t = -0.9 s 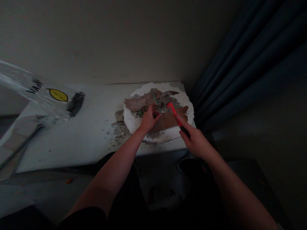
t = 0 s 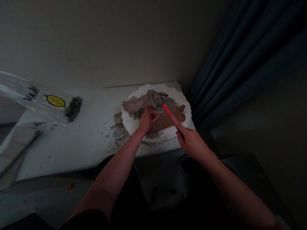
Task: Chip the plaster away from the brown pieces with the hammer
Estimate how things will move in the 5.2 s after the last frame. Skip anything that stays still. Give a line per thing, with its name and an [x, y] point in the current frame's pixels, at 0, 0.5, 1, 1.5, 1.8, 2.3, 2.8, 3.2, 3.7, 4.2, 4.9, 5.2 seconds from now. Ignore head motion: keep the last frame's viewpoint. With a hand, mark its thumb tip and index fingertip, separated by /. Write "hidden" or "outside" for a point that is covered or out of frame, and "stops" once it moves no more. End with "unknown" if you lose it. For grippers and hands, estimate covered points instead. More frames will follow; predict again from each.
claw hammer with red and black handle: [172, 118] [171, 117] [169, 120] [170, 121] [168, 122] [167, 126] [175, 122] [179, 120] stops
left hand: [158, 117]/[154, 109] [158, 118]/[154, 109] [158, 118]/[155, 109] [155, 117]/[153, 107] [149, 114]/[148, 105] [133, 111]/[131, 105] [127, 138]/[125, 139] [133, 140]/[131, 138] [135, 118]/[133, 113] [156, 113]/[157, 113] stops
right hand: [176, 134]/[171, 117] [176, 134]/[171, 117] [175, 135]/[170, 118] [175, 135]/[169, 119] [174, 136]/[168, 121] [173, 139]/[167, 123] [178, 132]/[174, 117] [180, 129]/[177, 115] stops

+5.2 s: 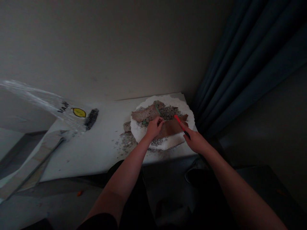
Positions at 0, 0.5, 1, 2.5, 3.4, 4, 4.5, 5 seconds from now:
claw hammer with red and black handle: [182, 127] [177, 126] [176, 126] [176, 127] [183, 127] stops
left hand: [163, 122]/[164, 122] [164, 123]/[163, 122] [164, 124]/[160, 117] [157, 121]/[155, 113] [140, 144]/[138, 143] [138, 142]/[137, 140] [141, 144]/[141, 138] [136, 141]/[135, 138]
right hand: [184, 136]/[180, 122] [181, 138]/[177, 123] [180, 140]/[175, 124] [180, 141]/[175, 125] [185, 137]/[181, 122] stops

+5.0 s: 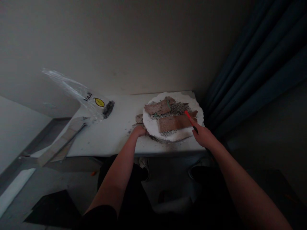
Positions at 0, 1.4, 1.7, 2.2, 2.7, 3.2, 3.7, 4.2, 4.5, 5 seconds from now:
claw hammer with red and black handle: [192, 121] [192, 122] [192, 122] [192, 120] [188, 119] [187, 119] [187, 119] stops
left hand: [146, 131]/[145, 129] [174, 115]/[174, 115] [174, 115]/[174, 115] [175, 116]/[174, 114] [175, 117]/[172, 110] [175, 117]/[172, 111] [175, 118]/[173, 111] [170, 116]/[170, 108] [169, 115]/[170, 108] [167, 112]/[168, 107]

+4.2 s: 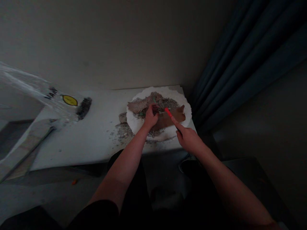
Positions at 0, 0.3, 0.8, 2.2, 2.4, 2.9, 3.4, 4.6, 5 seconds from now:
claw hammer with red and black handle: [173, 120] [173, 121] [174, 120] [179, 122] [178, 121] [179, 120] [179, 119] [179, 119] [176, 119]
left hand: [158, 114]/[158, 105] [157, 113]/[157, 105] [154, 110]/[155, 105] [133, 131]/[130, 129] [128, 119]/[125, 115] [157, 110]/[156, 111] [161, 110]/[161, 111] [163, 113]/[164, 113] [164, 113]/[163, 114]

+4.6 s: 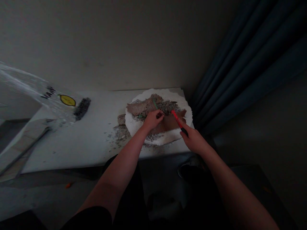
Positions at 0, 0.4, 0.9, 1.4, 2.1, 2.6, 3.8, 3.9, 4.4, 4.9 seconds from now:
claw hammer with red and black handle: [180, 123] [177, 123] [175, 125] [179, 120] [175, 126] [176, 122] [187, 128] stops
left hand: [163, 116]/[164, 116] [164, 116]/[163, 117] [164, 116]/[163, 118] [164, 117]/[164, 117] [164, 118]/[163, 117] [154, 114]/[155, 108] [135, 144]/[137, 142] [135, 144]/[137, 143] [126, 130]/[125, 128] [162, 117]/[163, 112]
right hand: [182, 133]/[179, 117] [179, 136]/[176, 119] [179, 136]/[176, 120] [180, 136]/[177, 118] [179, 138]/[175, 120] [178, 138]/[175, 120] unknown

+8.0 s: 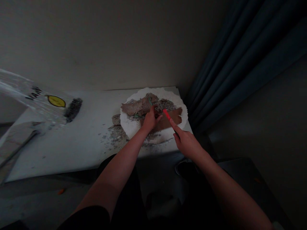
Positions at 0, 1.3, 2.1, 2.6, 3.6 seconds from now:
claw hammer with red and black handle: [172, 122] [172, 124] [191, 113] [187, 118] [183, 116]
left hand: [162, 116]/[159, 106] [153, 113]/[152, 102] [125, 141]/[125, 140] [125, 140]/[125, 139] [158, 120]/[158, 121]
right hand: [176, 134]/[172, 117] [176, 136]/[171, 120] [183, 120]/[184, 123] [179, 123]/[185, 129] [177, 121]/[182, 127]

